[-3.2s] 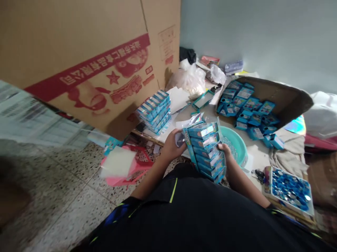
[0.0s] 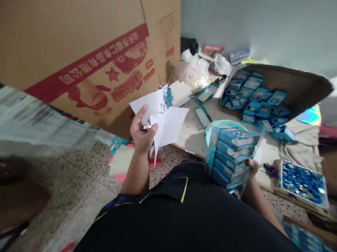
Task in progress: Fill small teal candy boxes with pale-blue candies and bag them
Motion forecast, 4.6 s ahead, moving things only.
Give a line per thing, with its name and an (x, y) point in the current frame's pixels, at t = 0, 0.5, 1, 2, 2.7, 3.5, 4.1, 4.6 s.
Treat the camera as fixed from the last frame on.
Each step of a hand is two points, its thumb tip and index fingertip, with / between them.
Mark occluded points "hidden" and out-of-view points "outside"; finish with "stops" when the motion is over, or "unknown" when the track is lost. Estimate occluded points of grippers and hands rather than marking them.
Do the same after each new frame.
bagged pack of teal candy boxes: (231, 157) (256, 163) (256, 152) (237, 137) (234, 141) stops
plain white paper sheet: (171, 127) (210, 124) (196, 139) (193, 140) (185, 147) (187, 152) (181, 157) (182, 156)
striped shiny sticker sheet: (152, 105) (207, 86) (184, 120) (179, 125) (170, 133) (170, 147) (169, 145) (165, 145)
left hand: (156, 124)/(145, 108) (183, 102)/(179, 90) (176, 125)/(174, 123) (172, 133)/(170, 134) (165, 138)/(153, 131) (166, 151)/(165, 153) (156, 147)/(152, 153) (151, 147)/(150, 153)
right hand: (244, 157)/(243, 165) (269, 166)/(263, 161) (267, 154)/(259, 148) (242, 134)/(246, 131) (195, 137)/(192, 139) (201, 145)/(197, 148) (198, 160)/(199, 162) (199, 161)/(202, 165)

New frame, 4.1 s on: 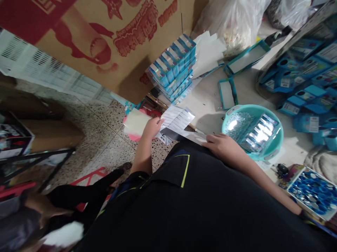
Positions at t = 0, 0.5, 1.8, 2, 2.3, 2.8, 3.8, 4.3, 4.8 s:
plain white paper sheet: (187, 137) (188, 137) (256, 76) (269, 64) (272, 71) (269, 95) (271, 89) (283, 33) (194, 112)
striped shiny sticker sheet: (176, 120) (173, 119) (105, 126) (67, 128) outside outside (190, 40) stops
left hand: (163, 120)/(158, 126) (157, 119)/(155, 125) (90, 146)/(84, 146) (58, 150)/(51, 149) outside outside unknown

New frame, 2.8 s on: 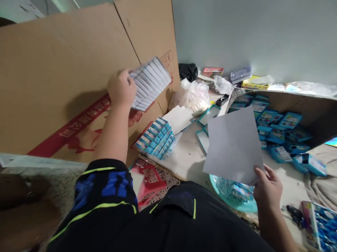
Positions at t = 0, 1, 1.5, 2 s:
plain white paper sheet: (234, 147) (230, 145) (213, 123) (183, 170)
striped shiny sticker sheet: (149, 83) (171, 113) stops
right hand: (255, 167)/(259, 163) (236, 173)/(245, 178) (221, 163)/(225, 164) (222, 181)/(227, 168)

